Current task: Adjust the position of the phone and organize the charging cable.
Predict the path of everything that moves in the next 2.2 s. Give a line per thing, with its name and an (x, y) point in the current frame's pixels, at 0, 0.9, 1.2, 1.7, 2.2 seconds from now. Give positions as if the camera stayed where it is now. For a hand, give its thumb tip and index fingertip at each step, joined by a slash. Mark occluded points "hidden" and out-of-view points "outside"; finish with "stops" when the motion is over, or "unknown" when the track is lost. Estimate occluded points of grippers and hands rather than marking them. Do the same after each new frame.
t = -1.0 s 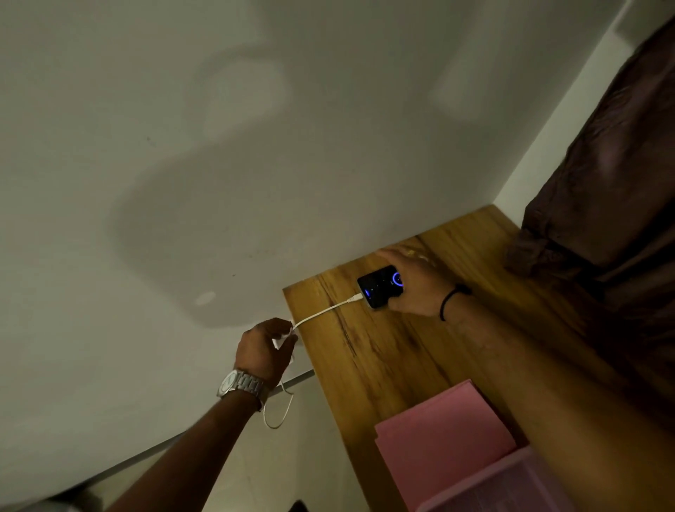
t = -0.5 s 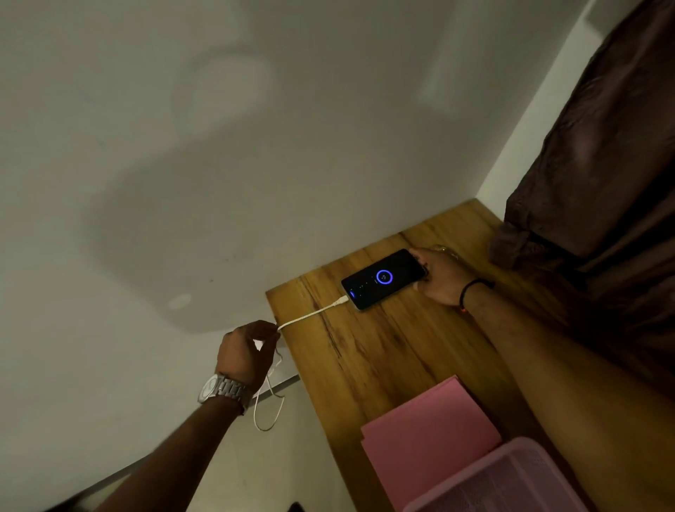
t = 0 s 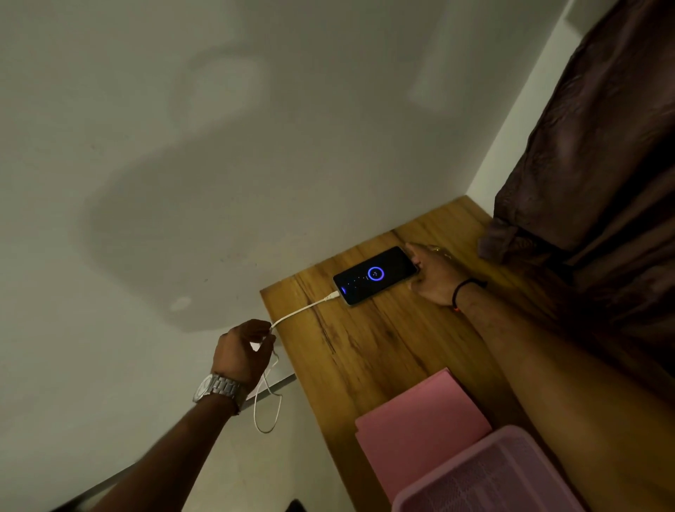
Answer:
white charging cable: (272, 327) (271, 342) stops
folded pink cloth: (420, 431) (415, 421) (414, 419) (494, 504) outside
left hand: (270, 335)/(271, 327) (370, 488)/(369, 500) (376, 465)/(373, 457) outside outside
right hand: (413, 287)/(408, 244) (464, 406)/(477, 399) (453, 406)/(455, 394) (542, 456)/(542, 449) (531, 498)/(515, 485)

